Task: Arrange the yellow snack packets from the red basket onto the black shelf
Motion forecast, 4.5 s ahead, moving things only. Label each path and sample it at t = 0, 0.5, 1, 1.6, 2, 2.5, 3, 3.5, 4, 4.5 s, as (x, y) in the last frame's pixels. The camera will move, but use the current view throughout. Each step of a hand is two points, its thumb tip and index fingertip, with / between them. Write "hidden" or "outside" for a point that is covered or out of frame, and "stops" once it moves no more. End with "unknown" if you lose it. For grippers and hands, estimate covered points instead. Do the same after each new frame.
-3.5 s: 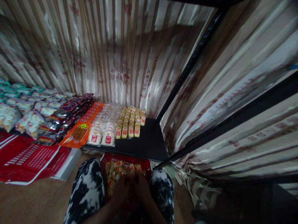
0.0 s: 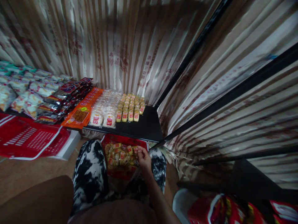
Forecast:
yellow snack packet: hidden hidden hidden (127, 151) (127, 149) (128, 151) (130, 146) (135, 137) (143, 130) (147, 123)
right hand: (139, 150)/(136, 148) (130, 157)/(128, 155) (128, 156)/(126, 156) (133, 149)/(131, 149) (132, 145)/(132, 145) (132, 146)/(131, 147) (136, 142)/(135, 151) (146, 131)/(144, 139) (144, 131)/(143, 132) (147, 123)/(148, 122)

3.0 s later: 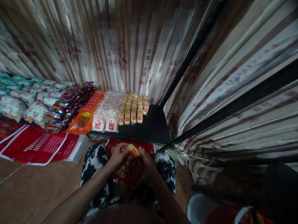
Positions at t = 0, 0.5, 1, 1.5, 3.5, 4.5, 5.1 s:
yellow snack packet: (134, 151) (138, 141) (147, 133) (151, 125) (146, 114) stops
yellow snack packet: hidden hidden hidden hidden hidden (130, 150) (149, 125)
left hand: (130, 149)/(129, 147) (133, 143)/(132, 140) (146, 139)/(143, 137) (150, 133)/(146, 132) unknown
right hand: (139, 146)/(138, 156) (149, 136)/(148, 144) (147, 135)/(147, 135) (151, 126)/(152, 124) (131, 157)/(128, 156) (133, 154)/(132, 150) (152, 128)/(151, 124)

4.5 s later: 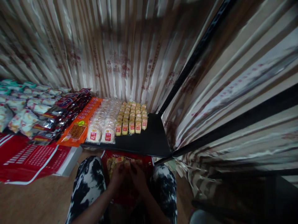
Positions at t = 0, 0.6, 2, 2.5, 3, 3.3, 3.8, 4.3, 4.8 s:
yellow snack packet: (127, 164) (147, 137) (144, 127) stops
yellow snack packet: hidden hidden hidden hidden hidden (122, 170) (134, 160) (138, 155) (141, 147)
right hand: (130, 168)/(129, 163) (150, 139)/(150, 135) (149, 139)/(149, 136) (125, 181)/(122, 181) (122, 187)/(119, 186) (127, 174)/(125, 172) (138, 162)/(137, 157) (143, 156)/(142, 155) (145, 150)/(144, 144)

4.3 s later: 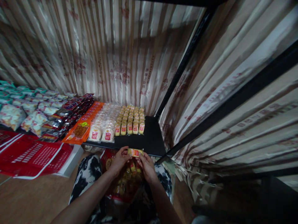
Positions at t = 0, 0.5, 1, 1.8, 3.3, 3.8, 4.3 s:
yellow snack packet: (135, 153) (138, 146) (142, 131) stops
left hand: (131, 155)/(129, 147) (135, 143)/(140, 136) (139, 139)/(143, 133) (137, 144)/(142, 137) (116, 163)/(118, 162) unknown
right hand: (139, 153)/(139, 153) (141, 147)/(141, 142) (144, 134)/(145, 132) (144, 136)/(146, 132) unknown

